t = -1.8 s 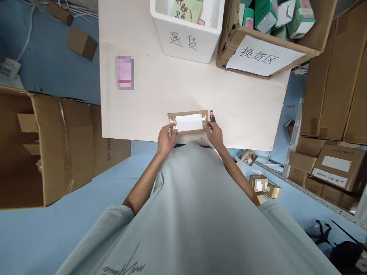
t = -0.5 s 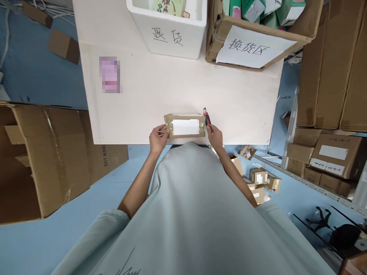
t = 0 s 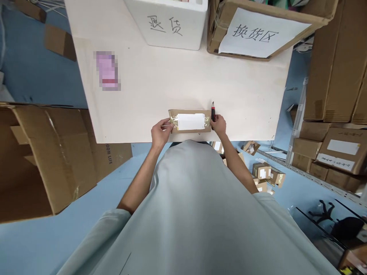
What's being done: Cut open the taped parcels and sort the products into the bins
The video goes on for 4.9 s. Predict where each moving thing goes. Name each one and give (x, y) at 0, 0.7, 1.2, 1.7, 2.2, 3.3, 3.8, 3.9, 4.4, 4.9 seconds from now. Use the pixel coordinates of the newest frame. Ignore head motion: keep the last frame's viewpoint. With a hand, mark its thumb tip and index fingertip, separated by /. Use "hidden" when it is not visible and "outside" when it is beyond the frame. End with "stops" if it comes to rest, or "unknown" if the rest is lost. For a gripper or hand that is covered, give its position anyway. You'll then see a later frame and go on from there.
small taped cardboard parcel with white label: (190, 121) (210, 119) (226, 117) (221, 116) (192, 115) stops
red and black utility knife: (213, 113) (238, 120) (240, 115) (240, 108) (205, 110) (180, 118) (188, 116) (198, 116) (223, 115) (219, 120)
left hand: (174, 124)/(172, 119) (193, 121)/(194, 117) (209, 120)/(210, 116) (205, 121)/(203, 116) (175, 122)/(175, 114) (179, 119)/(177, 113) (177, 120)/(176, 113) (176, 120)/(176, 113) (178, 119)/(176, 114) (179, 118)/(175, 114)
right hand: (211, 121)/(213, 119) (236, 120)/(234, 125) (238, 116)/(234, 116) (238, 111)/(232, 109) (207, 113)/(207, 111) (187, 118)/(188, 116) (190, 119)/(194, 118) (201, 116)/(205, 117) (225, 116)/(223, 116) (216, 121)/(211, 120)

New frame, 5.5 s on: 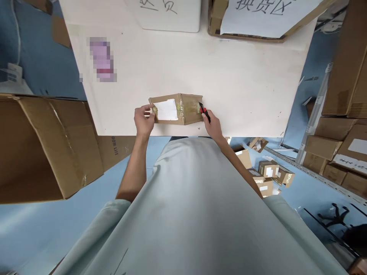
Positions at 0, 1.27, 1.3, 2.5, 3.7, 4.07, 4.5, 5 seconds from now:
small taped cardboard parcel with white label: (175, 109) (160, 106) (159, 107) (162, 108) (160, 103) (160, 104) (159, 103) (162, 105)
red and black utility knife: (205, 112) (154, 119) (154, 119) (151, 126) (184, 112) (186, 109) (181, 110) (183, 112)
left hand: (155, 112)/(153, 107) (147, 102)/(145, 98) (146, 102)/(145, 98) (146, 100)/(147, 97) (174, 110)/(184, 105) stops
right hand: (204, 113)/(200, 114) (150, 123)/(157, 111) (150, 123)/(156, 111) (158, 140)/(157, 122) (181, 116)/(188, 109) (184, 116)/(192, 108) (178, 117)/(187, 108) (182, 122)/(188, 114)

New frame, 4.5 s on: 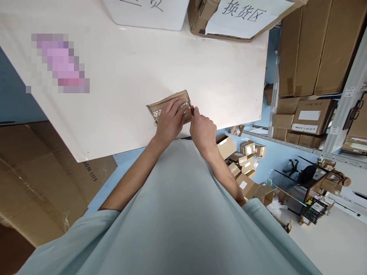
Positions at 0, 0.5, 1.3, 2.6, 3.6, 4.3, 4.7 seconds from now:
small taped cardboard parcel with white label: (170, 108) (172, 109) (160, 112) (140, 127) (163, 117) (167, 117) (178, 117)
red and black utility knife: (193, 111) (195, 113) (187, 117) (178, 122) (158, 122) (185, 117) (199, 117)
left hand: (188, 113)/(193, 107) (187, 113)/(192, 107) (172, 120)/(176, 109) (130, 145)/(120, 133) (147, 124)/(147, 118) (147, 124)/(149, 117) (158, 123)/(158, 116)
right hand: (193, 118)/(195, 108) (197, 122)/(197, 114) (191, 121)/(188, 112) (174, 115)/(174, 119) (164, 124)/(160, 120) (193, 118)/(187, 116) (210, 117)/(203, 117)

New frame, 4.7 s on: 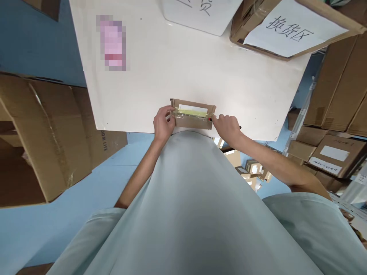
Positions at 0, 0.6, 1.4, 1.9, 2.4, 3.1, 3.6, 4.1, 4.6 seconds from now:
small taped cardboard parcel with white label: (193, 115) (195, 115) (194, 114) (184, 115) (182, 109) (185, 108) (184, 108) (182, 111) (185, 107)
red and black utility knife: (213, 120) (220, 122) (219, 118) (220, 122) (202, 115) (176, 121) (172, 120) (168, 128) (207, 125)
left hand: (173, 115)/(175, 109) (180, 113)/(177, 110) (180, 113)/(176, 109) (165, 112)/(161, 108) (169, 117)/(170, 111) (172, 103)/(170, 97) (171, 103)/(170, 97) (166, 104)/(165, 100) (187, 106)/(191, 100)
right hand: (224, 124)/(217, 122) (233, 125)/(222, 122) (227, 122)/(221, 120) (218, 121)/(214, 122) (196, 115)/(195, 113) (173, 124)/(176, 116) (168, 122)/(172, 117) (172, 135)/(174, 130) (205, 126)/(203, 121)

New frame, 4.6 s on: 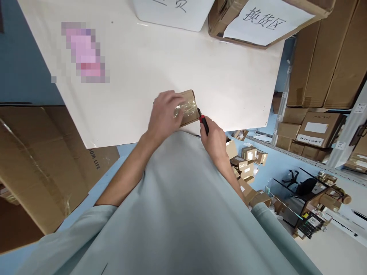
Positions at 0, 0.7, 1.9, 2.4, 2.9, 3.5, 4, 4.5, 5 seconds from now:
red and black utility knife: (204, 123) (202, 108) (205, 119) (203, 114) (206, 114) (205, 111) (208, 116) (209, 110) (216, 114)
left hand: (182, 108)/(185, 101) (191, 109)/(195, 105) (191, 110)/(197, 105) (192, 110)/(196, 104) (193, 111)/(195, 104) (191, 110)/(194, 104) (191, 110)/(194, 104) (191, 110)/(192, 103) (193, 112)/(190, 106)
right hand: (203, 124)/(200, 120) (201, 113)/(199, 110) (205, 121)/(205, 112) (202, 116)/(200, 108) (203, 118)/(201, 110) (203, 116)/(200, 109) (207, 122)/(204, 116) (206, 118)/(201, 113) (209, 123)/(204, 115)

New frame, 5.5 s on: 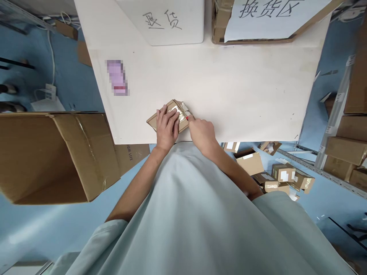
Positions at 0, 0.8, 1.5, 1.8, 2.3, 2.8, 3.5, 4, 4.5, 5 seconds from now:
small taped cardboard parcel with white label: (169, 118) (166, 122) (159, 125) (184, 115) (189, 117) (189, 113) (189, 119) (189, 118) stops
red and black utility knife: (188, 119) (220, 110) (217, 120) stops
left hand: (177, 120)/(179, 113) (167, 129)/(170, 121) (143, 143)/(142, 132) (161, 121)/(163, 114) (170, 125)/(168, 128) (173, 126)/(169, 119) (172, 130)/(174, 118) (177, 125)/(179, 128) (166, 119)/(172, 118) (182, 123)/(184, 113)
right hand: (193, 123)/(190, 119) (219, 117)/(225, 109) (183, 122)/(181, 121) (205, 119)/(205, 116) (203, 118)/(204, 106) (205, 103)/(204, 98) (207, 102)/(205, 98) (199, 126)/(198, 123) (216, 125)/(212, 117) (203, 133)/(207, 105)

